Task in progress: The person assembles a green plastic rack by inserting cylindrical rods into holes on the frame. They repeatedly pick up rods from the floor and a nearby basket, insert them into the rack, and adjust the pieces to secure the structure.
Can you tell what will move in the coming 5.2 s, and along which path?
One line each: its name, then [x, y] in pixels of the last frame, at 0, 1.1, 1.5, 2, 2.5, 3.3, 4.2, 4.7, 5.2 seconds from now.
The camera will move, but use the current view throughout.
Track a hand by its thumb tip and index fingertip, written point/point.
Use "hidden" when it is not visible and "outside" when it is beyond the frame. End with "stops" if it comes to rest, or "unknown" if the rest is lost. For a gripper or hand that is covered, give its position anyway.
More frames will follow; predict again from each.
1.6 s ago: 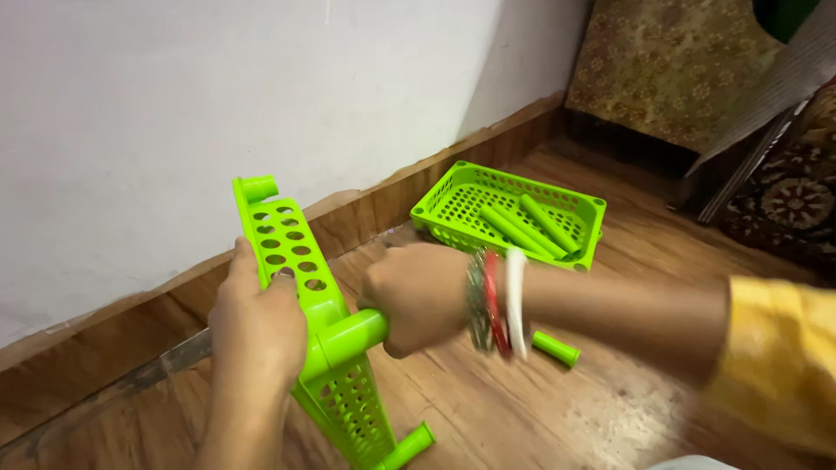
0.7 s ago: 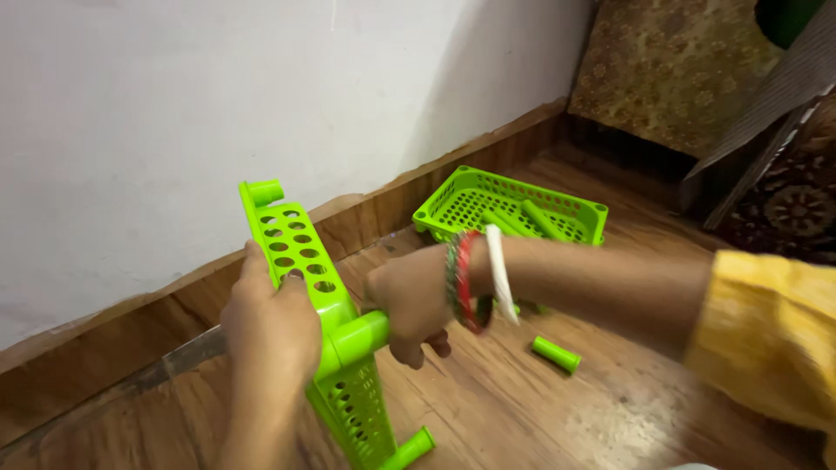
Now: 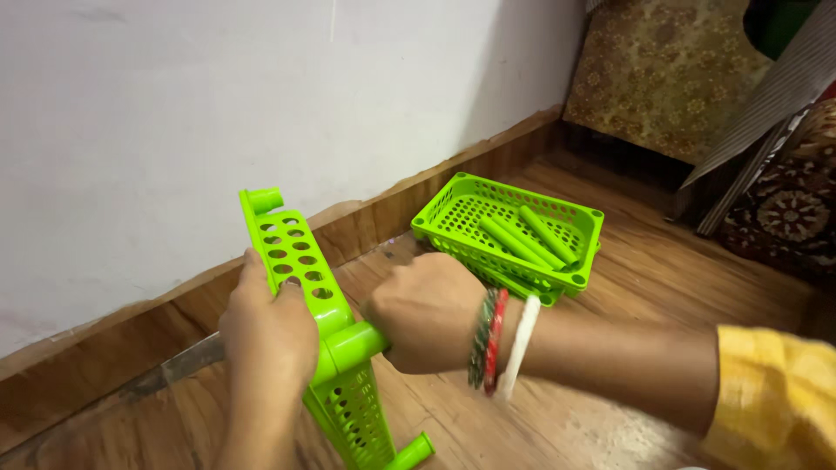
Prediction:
green perforated rack tray: [327, 337] [319, 344] [317, 341] [314, 340] [313, 343] [313, 341] [309, 337] [305, 338] [313, 337]
short green plastic leg: [362, 342] [349, 348] [372, 327] [364, 330] [358, 331] stops
left hand: [288, 283]/[251, 252] [280, 284]/[242, 254] [274, 288]/[239, 260] [271, 289]/[235, 262] [264, 291]/[231, 263] [270, 288]/[237, 257] [263, 291]/[229, 260] [259, 289]/[227, 259] [267, 283]/[235, 254]
right hand: [403, 338]/[406, 334] [369, 360]/[362, 336] [397, 333]/[382, 306] [381, 288]/[397, 308] [358, 292]/[364, 305] [374, 297]/[390, 308] [373, 310]/[396, 308] [387, 351]/[388, 333] [387, 307]/[400, 304]

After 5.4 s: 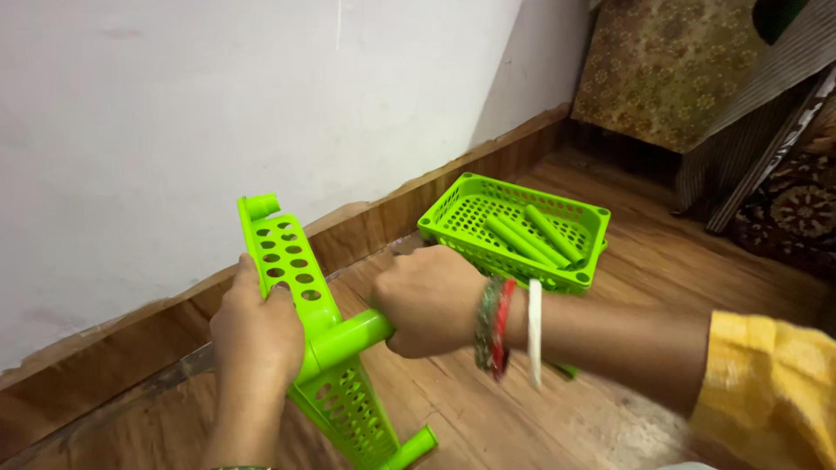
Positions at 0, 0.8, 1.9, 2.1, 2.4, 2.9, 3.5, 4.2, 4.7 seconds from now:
short green plastic leg: [364, 330] [348, 345] [361, 334] [359, 336] [356, 342] [355, 341] [355, 334] stops
left hand: [279, 286]/[244, 257] [287, 282]/[251, 254] [290, 283]/[254, 255] [292, 283]/[256, 254] [292, 282]/[263, 254] [293, 280]/[259, 251] [289, 278]/[256, 250] [287, 274]/[252, 245] [292, 276]/[260, 246]
right hand: [405, 330]/[414, 322] [376, 332]/[382, 330] [407, 363]/[410, 345] [395, 341]/[397, 325] [393, 325]/[399, 324] [388, 324]/[391, 315] [398, 340]/[400, 327] [403, 346]/[407, 337] [382, 317]/[379, 307]

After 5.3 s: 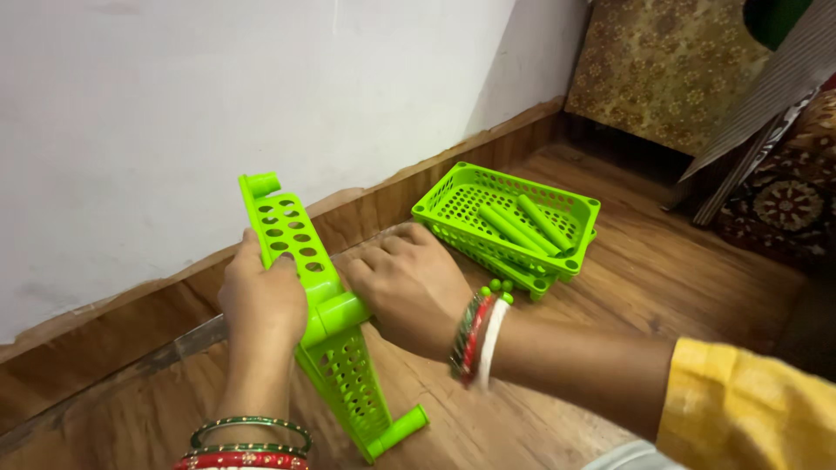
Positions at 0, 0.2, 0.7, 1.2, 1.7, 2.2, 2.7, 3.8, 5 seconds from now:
green perforated rack tray: [321, 316] [321, 314] [322, 316] [320, 314] [324, 332] [337, 330] [330, 343] [320, 331] [312, 322]
short green plastic leg: [347, 312] [349, 311] [347, 310] [345, 310] [385, 431] hidden hidden [370, 457] [403, 440]
left hand: [283, 254]/[251, 227] [286, 252]/[251, 224] [285, 253]/[251, 226] [287, 255]/[255, 230] [308, 342]/[314, 318] [356, 420]/[347, 390] [344, 453]/[333, 442] [390, 467]/[385, 465] [492, 345]/[486, 349]
right hand: [370, 297]/[353, 274] [381, 310]/[376, 298] [369, 312]/[370, 293] [387, 323]/[394, 309] [349, 310]/[365, 331] [354, 442]/[370, 372] outside/[376, 418] [369, 431]/[373, 390] [526, 374]/[527, 352]

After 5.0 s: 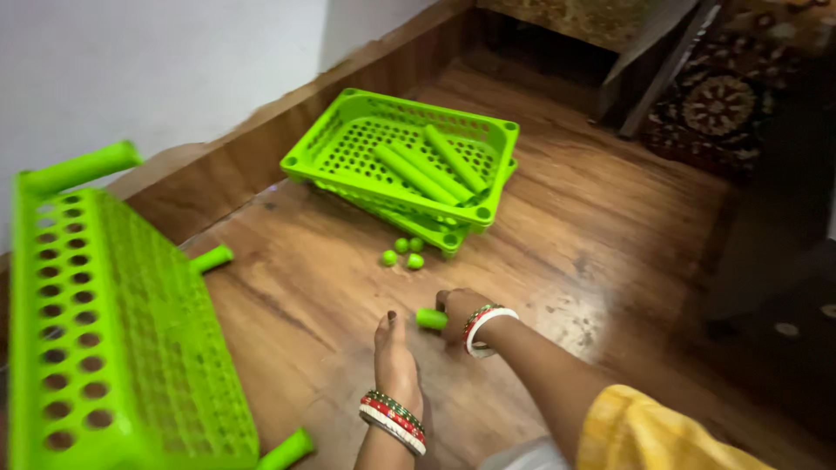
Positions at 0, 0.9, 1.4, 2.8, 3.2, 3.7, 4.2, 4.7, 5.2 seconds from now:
green perforated rack tray: [124, 333] [132, 338] [128, 344] [139, 327] [138, 328] [144, 326] [140, 326] [147, 318] [125, 331]
short green plastic leg: [287, 452] outside outside [258, 465] [257, 464] [274, 455] [273, 455] [277, 449] [258, 460]
short green plastic leg: [436, 319] hidden outside outside outside outside outside outside outside
left hand: [393, 314]/[393, 312] outside outside outside/[42, 460] outside/[62, 447] outside/[91, 451] outside/[90, 452] outside/[101, 442] outside/[53, 460]
right hand: [439, 337]/[442, 308] outside/[133, 434] outside/[126, 431] [146, 416]/[184, 414] [174, 372]/[215, 403] [182, 382]/[219, 398] [152, 445]/[181, 416] [175, 375]/[215, 411] [186, 373]/[226, 397]

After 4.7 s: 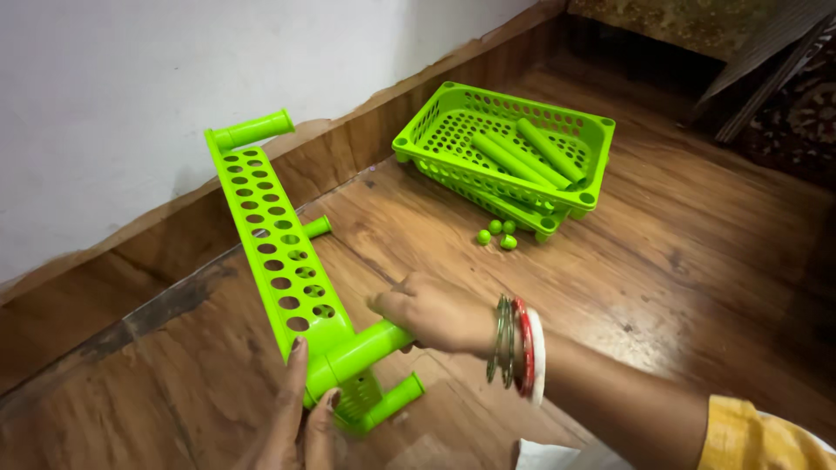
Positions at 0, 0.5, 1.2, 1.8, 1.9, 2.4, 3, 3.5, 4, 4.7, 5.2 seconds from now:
left hand: [321, 398]/[295, 353] [324, 399]/[293, 348] [318, 399]/[308, 358] [329, 389]/[315, 354] [330, 390]/[318, 352] [322, 391]/[314, 357] [325, 388]/[317, 351] [324, 396]/[318, 358] [329, 396]/[323, 355] [323, 393]/[318, 350] [322, 388]/[312, 349]
right hand: [374, 297]/[397, 333] [381, 296]/[403, 324] [374, 298]/[394, 316] [383, 297]/[401, 311] [382, 290]/[405, 318] [382, 317]/[390, 317] [379, 320]/[390, 307] [367, 288]/[396, 329] [368, 293]/[397, 326] [375, 287]/[395, 318] [377, 306]/[395, 313]

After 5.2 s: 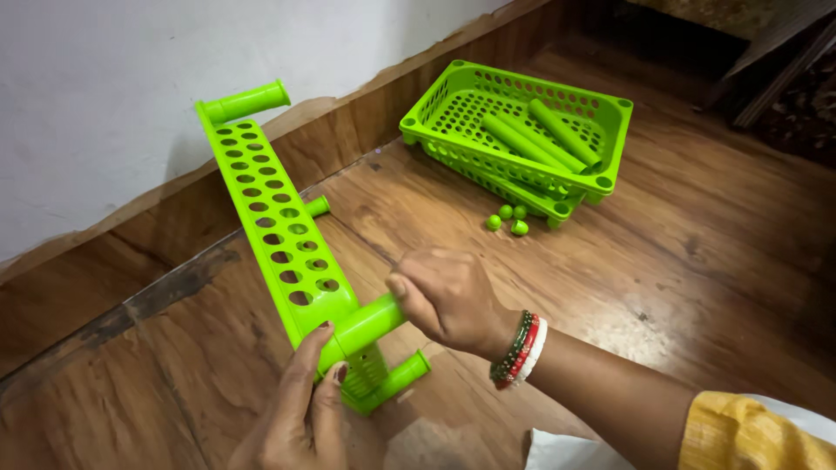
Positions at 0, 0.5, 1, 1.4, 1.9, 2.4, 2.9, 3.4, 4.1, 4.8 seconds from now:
green perforated rack tray: [290, 248] [297, 251] [308, 273] [305, 271] [298, 264] [291, 256] [291, 255] [288, 255] [287, 255] [294, 249]
short green plastic leg: [406, 373] [411, 378] [409, 394] [406, 391] [405, 386] [407, 379] [410, 378] stops
short green plastic leg: [372, 322] [375, 314] [383, 306] [386, 308] [383, 317] [381, 318] [379, 322] stops
right hand: [391, 283]/[409, 291] [390, 265]/[412, 280] [391, 256]/[410, 291] [405, 271]/[416, 279] [392, 257]/[399, 278] [391, 264]/[415, 300] [398, 277]/[413, 292] [393, 287]/[407, 287] [390, 299]/[408, 294] [390, 292]/[410, 291]

